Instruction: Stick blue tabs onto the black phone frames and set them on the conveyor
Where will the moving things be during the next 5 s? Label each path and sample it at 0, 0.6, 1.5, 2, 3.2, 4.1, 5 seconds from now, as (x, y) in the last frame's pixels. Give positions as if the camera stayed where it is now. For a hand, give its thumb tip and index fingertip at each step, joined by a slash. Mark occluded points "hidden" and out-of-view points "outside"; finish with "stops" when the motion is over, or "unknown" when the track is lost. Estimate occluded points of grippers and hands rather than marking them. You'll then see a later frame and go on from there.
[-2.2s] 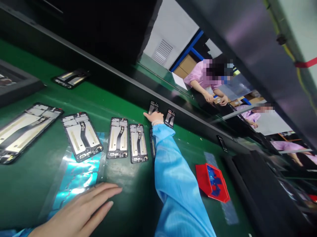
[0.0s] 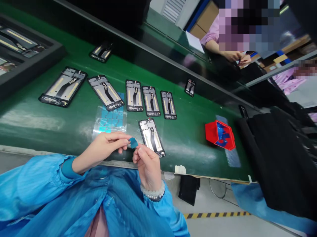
black phone frame: (151, 138) (150, 137) (131, 147) (130, 147) (130, 148) (134, 149) (130, 149)
small blue tab: (133, 143) (134, 137) (136, 131) (136, 131) (135, 132) (137, 136) (136, 131)
left hand: (130, 140)/(133, 140) (136, 124)/(136, 125) (137, 134)/(141, 121) (136, 135)/(142, 120) (134, 131)/(140, 125) (135, 132)/(140, 124) (135, 135)/(139, 118)
right hand: (139, 148)/(134, 147) (144, 144)/(166, 131) (141, 129)/(140, 135) (140, 129)/(140, 136) (140, 131)/(139, 134) (139, 133)/(150, 122) (141, 135)/(141, 127)

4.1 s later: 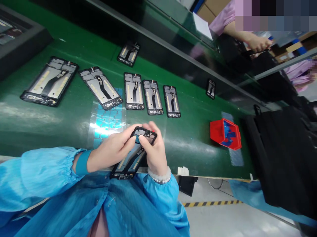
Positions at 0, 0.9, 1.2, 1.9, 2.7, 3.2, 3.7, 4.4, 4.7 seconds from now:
black phone frame: (134, 153) (130, 153) (130, 153) (127, 157) (123, 160) (121, 162) (118, 162) (124, 158) (125, 156)
left hand: (134, 135)/(140, 125) (134, 139)/(139, 118) (132, 141)/(137, 119) (129, 145)/(135, 124) (129, 145)/(136, 123) (129, 145)/(137, 123) (127, 145)/(136, 123) (131, 142)/(135, 121) (132, 140)/(136, 121)
right hand: (139, 136)/(151, 123) (141, 139)/(141, 130) (135, 136)/(132, 136) (135, 142)/(136, 127) (134, 143)/(133, 135) (133, 142)/(132, 136) (131, 143)/(132, 138) (132, 139)/(130, 142) (137, 136)/(134, 139)

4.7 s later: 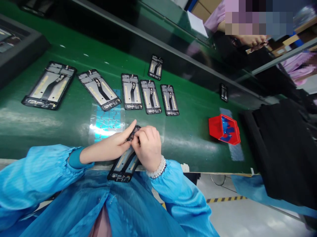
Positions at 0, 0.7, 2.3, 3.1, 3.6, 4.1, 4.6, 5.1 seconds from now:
black phone frame: (126, 157) (127, 148) (134, 140) (191, 80) stops
black phone frame: (156, 67) (156, 67) (156, 67) (173, 69) (162, 119) (137, 144) stops
small blue tab: hidden hidden hidden hidden hidden hidden (99, 171) (116, 164)
left hand: (132, 139)/(135, 121) (134, 130)/(134, 117) (129, 122)/(128, 108) (131, 134)/(137, 124) (84, 135)/(95, 130) (98, 165)/(100, 133) (97, 172)/(104, 161) (101, 156)/(112, 149)

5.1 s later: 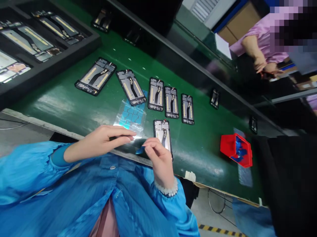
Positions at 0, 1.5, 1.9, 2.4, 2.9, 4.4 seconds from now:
black phone frame: (162, 137) (152, 139) (148, 141) (148, 141) (149, 141) (154, 146)
small blue tab: (140, 151) (170, 137) (158, 128) (156, 129) (156, 129) (159, 134)
left hand: (130, 141)/(137, 138) (155, 127)/(157, 115) (154, 130)/(160, 121) (155, 131)/(161, 123) (156, 131)/(160, 124) (158, 129)/(161, 120)
right hand: (146, 147)/(142, 149) (171, 142)/(169, 143) (162, 129)/(161, 135) (161, 128)/(159, 135) (161, 128)/(160, 135) (161, 134)/(173, 125)

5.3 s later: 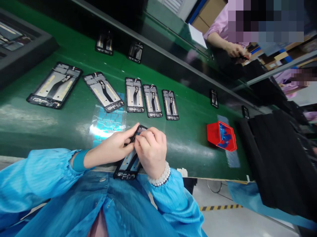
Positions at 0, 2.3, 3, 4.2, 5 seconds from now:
black phone frame: (131, 154) (187, 79) stops
small blue tab: hidden hidden hidden (111, 122) (132, 84)
left hand: (134, 143)/(140, 124) (89, 169)/(98, 147) (97, 147)/(101, 133) (108, 121)/(114, 121) (115, 97)/(118, 93)
right hand: (137, 137)/(135, 142) (188, 82)/(186, 84) (105, 145)/(101, 146) (115, 124)/(113, 124) (137, 81)/(136, 82)

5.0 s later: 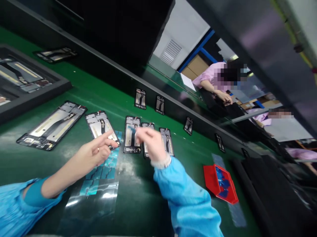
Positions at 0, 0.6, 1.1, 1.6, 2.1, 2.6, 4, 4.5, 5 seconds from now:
black phone frame: (160, 105) (139, 139) (119, 208) (118, 209) (118, 208) (119, 208) (123, 215) (122, 220) (115, 220)
small blue tab: (133, 130) (133, 156) (133, 181) (126, 180) (125, 180) (125, 179) (128, 184) (129, 186) (127, 182)
left hand: (114, 146)/(118, 137) (114, 146)/(115, 129) (127, 183)/(132, 165) (127, 184)/(132, 170) (126, 184)/(133, 170) (126, 184)/(132, 169) (125, 183)/(131, 160) (122, 193)/(132, 164) (119, 189)/(130, 160)
right hand: (138, 128)/(137, 127) (140, 161)/(162, 131) (137, 182)/(135, 186) (131, 178)/(128, 183) (131, 178)/(128, 183) (131, 178)/(128, 181) (133, 184)/(141, 169) (127, 185)/(140, 172) (133, 187)/(135, 176)

